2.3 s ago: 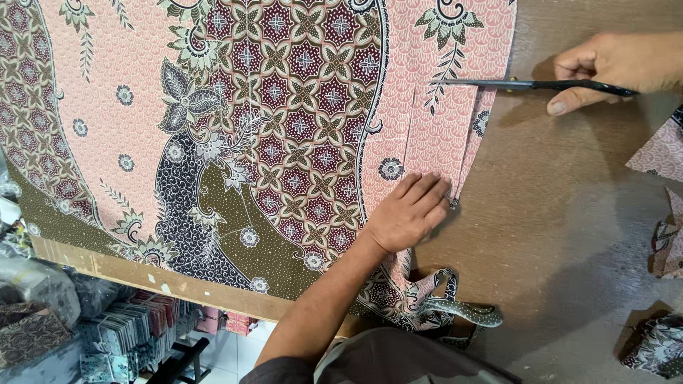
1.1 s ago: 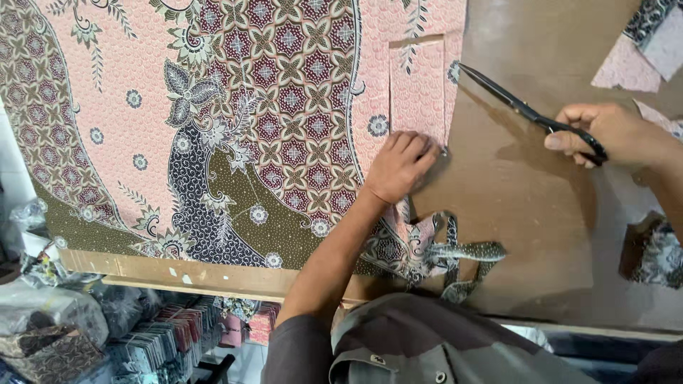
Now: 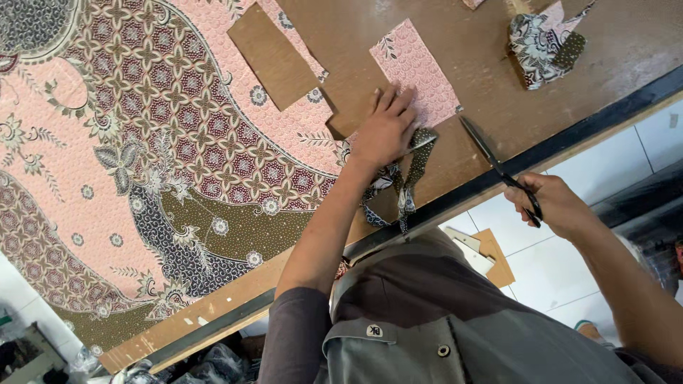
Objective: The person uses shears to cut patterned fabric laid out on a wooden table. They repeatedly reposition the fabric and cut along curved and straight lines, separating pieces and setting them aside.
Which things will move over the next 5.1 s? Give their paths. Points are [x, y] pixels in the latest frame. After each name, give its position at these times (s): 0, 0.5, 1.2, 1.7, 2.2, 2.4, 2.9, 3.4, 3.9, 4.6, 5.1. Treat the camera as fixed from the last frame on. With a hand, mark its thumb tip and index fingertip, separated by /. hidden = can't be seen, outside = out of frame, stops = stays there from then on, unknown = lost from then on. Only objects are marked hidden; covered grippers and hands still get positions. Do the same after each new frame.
black tailor's shears: [502, 171] [485, 158] [483, 152] [479, 144] [478, 141] [479, 139] [468, 135] [456, 128] [460, 123] [472, 80] [418, 100]
pink rectangular fabric piece: [414, 75] [415, 72] [414, 72] [413, 70] [410, 71] [411, 72] [408, 82] [407, 98] [406, 97] [373, 99] [316, 211]
small pink fabric offcut: hidden hidden hidden hidden hidden hidden [454, 90] [453, 67] [467, 56] [486, 45] [486, 45]
left hand: [412, 126]/[413, 112] [427, 120]/[425, 92] [428, 119]/[427, 90] [429, 119]/[426, 89] [422, 109]/[423, 80] [420, 98]/[432, 69] [428, 105]/[425, 73] [430, 111]/[422, 82] [424, 115]/[416, 86] [372, 100]/[362, 101] [314, 207]/[306, 179]
right hand: [506, 192]/[515, 202] [483, 179]/[492, 185] [480, 175]/[492, 184] [477, 168]/[488, 176] [477, 166]/[490, 176] [478, 163]/[489, 172] [467, 157]/[476, 170] [451, 152]/[457, 165] [457, 148]/[461, 161] [460, 123]/[491, 120] [381, 163]/[385, 125]

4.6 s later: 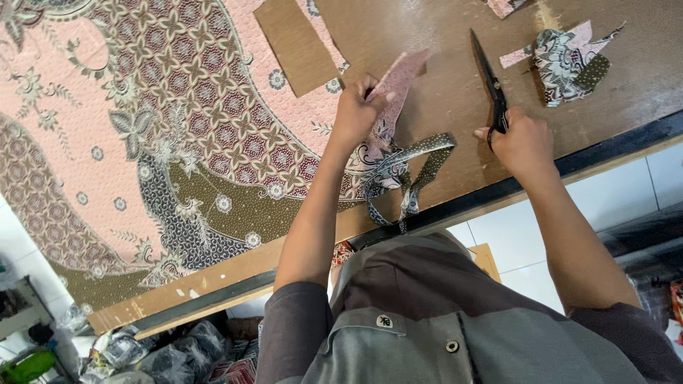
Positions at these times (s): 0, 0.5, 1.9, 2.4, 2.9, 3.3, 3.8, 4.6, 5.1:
black tailor's shears: [494, 90] [467, 88] stops
pink rectangular fabric piece: [393, 96] [320, 201] [121, 198] [47, 84] [69, 80] [53, 73] [59, 73] [74, 89] [74, 89]
left hand: [391, 96]/[381, 97] [320, 195]/[316, 167] [148, 272]/[137, 263] [152, 270]/[142, 260] [158, 268]/[147, 258] [159, 268]/[148, 258] [158, 269]/[146, 258] [152, 269]/[140, 259] [149, 268]/[138, 260]
right hand: [476, 132]/[507, 133] [393, 160]/[402, 123] [121, 196]/[125, 181] [51, 84]/[42, 68] [80, 95]/[79, 76] [84, 115]/[75, 91] [78, 112]/[87, 82] [107, 194]/[91, 165] [193, 267]/[185, 238]

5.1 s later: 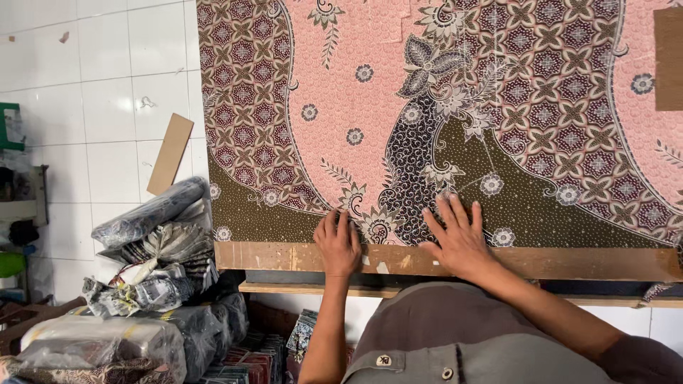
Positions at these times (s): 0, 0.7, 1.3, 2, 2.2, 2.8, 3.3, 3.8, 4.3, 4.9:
left hand: [351, 224]/[344, 210] [352, 225]/[347, 212] [488, 231]/[486, 214] [512, 233]/[508, 215] [514, 234]/[510, 216] [512, 234]/[507, 216] [530, 229]/[531, 214] outside outside [678, 246]/outside
right hand: [420, 244]/[424, 208] [506, 241]/[519, 208] outside outside outside outside outside outside outside outside

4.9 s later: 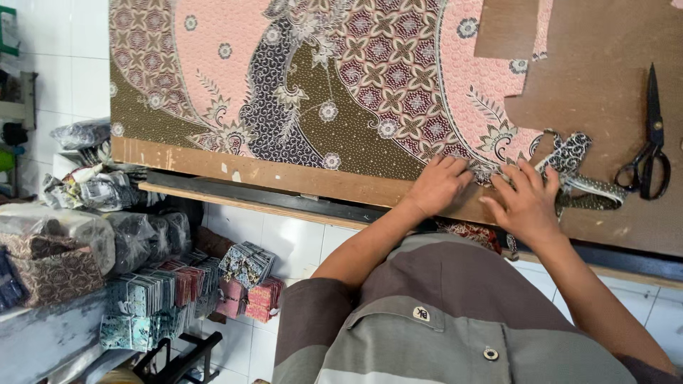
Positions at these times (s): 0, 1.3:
right hand: [485, 202]/[494, 179] [523, 218]/[551, 198]

